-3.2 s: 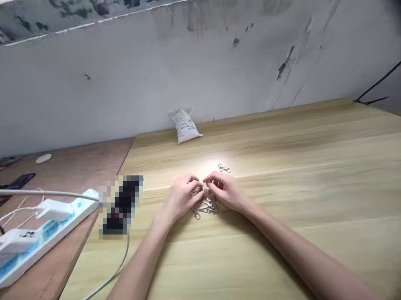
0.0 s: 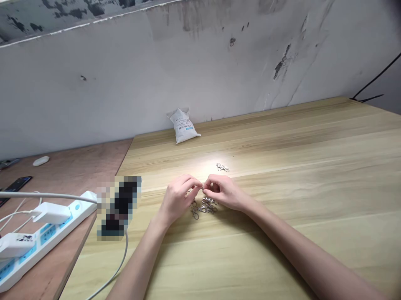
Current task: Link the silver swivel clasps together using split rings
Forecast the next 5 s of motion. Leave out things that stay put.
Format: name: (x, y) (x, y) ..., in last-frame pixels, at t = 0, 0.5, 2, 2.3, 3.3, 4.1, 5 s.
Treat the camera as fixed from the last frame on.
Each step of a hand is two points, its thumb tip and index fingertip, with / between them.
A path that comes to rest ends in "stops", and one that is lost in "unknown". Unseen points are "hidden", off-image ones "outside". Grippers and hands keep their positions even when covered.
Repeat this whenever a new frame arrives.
right hand: (205, 192)/(207, 194) (205, 183)/(208, 186) (204, 187)/(203, 192) (203, 185)/(202, 190) stops

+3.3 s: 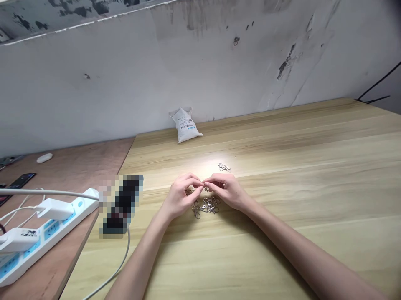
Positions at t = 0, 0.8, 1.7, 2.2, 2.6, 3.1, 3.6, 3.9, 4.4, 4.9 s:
silver swivel clasp: hidden hidden hidden hidden hidden (208, 192) (201, 180) (197, 181) (202, 183) (204, 185)
left hand: (202, 187)/(205, 190) (203, 187)/(205, 189) (202, 183)/(201, 188) (200, 183)/(202, 182) (203, 187)/(208, 187) (206, 190)/(210, 191) (195, 181)/(196, 183) (195, 181)/(195, 183) (198, 184)/(201, 186) (200, 185)/(204, 188)
right hand: (205, 185)/(202, 187) (205, 183)/(203, 188) (204, 184)/(204, 188) (206, 181)/(209, 188) (206, 180)/(215, 193) (207, 183)/(219, 196) (210, 180)/(204, 180) (206, 186)/(200, 187) (205, 190)/(201, 185) (205, 191)/(207, 193)

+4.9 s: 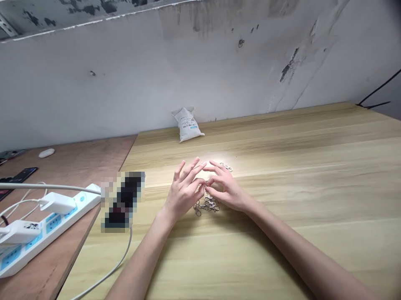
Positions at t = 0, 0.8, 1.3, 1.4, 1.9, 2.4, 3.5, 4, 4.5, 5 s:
small silver split ring: (205, 183) (201, 183) (200, 184) (201, 184) (200, 184) (202, 183) (221, 168) (223, 174) hidden hidden
silver swivel clasp: (206, 182) (204, 180) (199, 181) (200, 181) (201, 177) (203, 180) (220, 166) (220, 172) (218, 172) (220, 175)
left hand: (202, 183)/(205, 185) (199, 181)/(201, 183) (199, 181)/(200, 183) (199, 181)/(200, 183) (198, 178)/(199, 180) (198, 180)/(200, 182) (187, 179)/(189, 181) (186, 181)/(188, 184) stops
right hand: (206, 189)/(208, 191) (210, 180)/(206, 182) (205, 188)/(199, 190) (206, 187)/(199, 190) (208, 184)/(207, 179) (208, 182)/(205, 183) (220, 172)/(217, 173) (226, 170)/(225, 171) (222, 175)/(220, 175) (220, 176)/(220, 178)

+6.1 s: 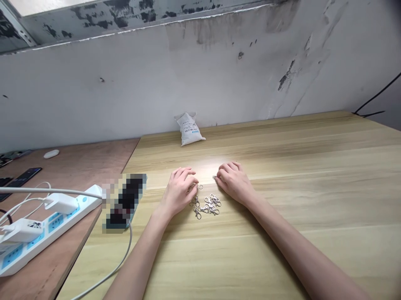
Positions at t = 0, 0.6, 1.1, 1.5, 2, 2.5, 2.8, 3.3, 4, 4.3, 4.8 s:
small silver split ring: hidden (205, 182) (206, 183) (205, 185) (204, 185) (204, 186) (204, 185) (202, 185) (193, 187) (194, 188) hidden
silver swivel clasp: (215, 178) (208, 182) (208, 183) (208, 185) (205, 188) (207, 186) (208, 186) (206, 185) (207, 194) stops
silver swivel clasp with ring: hidden hidden hidden hidden hidden hidden hidden hidden hidden (229, 173) (216, 179)
left hand: (195, 185)/(197, 185) (206, 186)/(208, 187) (204, 184)/(207, 187) (202, 186)/(205, 189) (203, 184)/(204, 187) (200, 183)/(202, 187) (201, 184)/(203, 188) (199, 187)/(201, 190) (190, 186)/(190, 189) (189, 184)/(191, 186) (195, 184)/(198, 186)
right hand: (218, 176)/(219, 179) (210, 183)/(210, 185) (210, 185)/(210, 187) (211, 186)/(210, 187) (208, 189)/(204, 181) (213, 188)/(211, 188) (211, 189)/(213, 191) (212, 183)/(212, 187) (209, 195)/(210, 197) (232, 171)/(231, 168) (220, 178)/(219, 181)

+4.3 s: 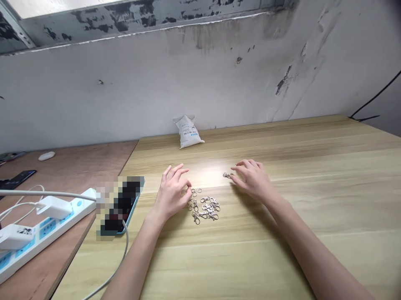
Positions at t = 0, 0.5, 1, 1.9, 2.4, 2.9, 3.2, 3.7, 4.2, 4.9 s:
silver swivel clasp with ring: (228, 176) (215, 182) (206, 187) (201, 188) (203, 188) (201, 188) (200, 189) (201, 188) stops
left hand: (187, 187)/(190, 189) (194, 188)/(196, 190) (201, 189)/(204, 187) (197, 186)/(200, 188) (199, 187)/(201, 188) (197, 191)/(204, 188) (196, 188)/(198, 189) (199, 187)/(200, 189) (199, 186)/(199, 184) (199, 187)/(203, 185)
right hand: (231, 174)/(230, 171) (219, 181)/(218, 184) (210, 187)/(209, 189) (207, 189)/(204, 181) (208, 188)/(206, 190) (203, 199)/(196, 200) (207, 188)/(206, 190) (205, 192)/(202, 194) (207, 191)/(204, 194) (207, 190)/(204, 191)

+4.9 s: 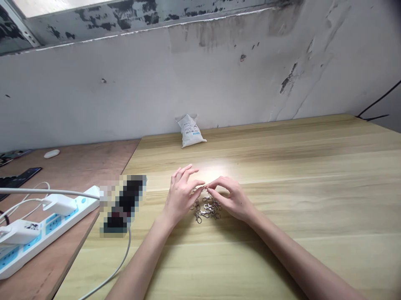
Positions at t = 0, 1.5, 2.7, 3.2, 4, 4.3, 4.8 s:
left hand: (202, 186)/(205, 184) (200, 192)/(200, 193) (199, 188)/(201, 189) (202, 190)/(203, 191) (205, 189)/(206, 190) (205, 187)/(206, 183) (203, 188)/(205, 190)
right hand: (210, 189)/(207, 190) (211, 188)/(210, 190) (212, 186)/(211, 187) (213, 184)/(210, 182) (208, 188)/(202, 188) (209, 189)/(205, 188) (211, 190)/(206, 189)

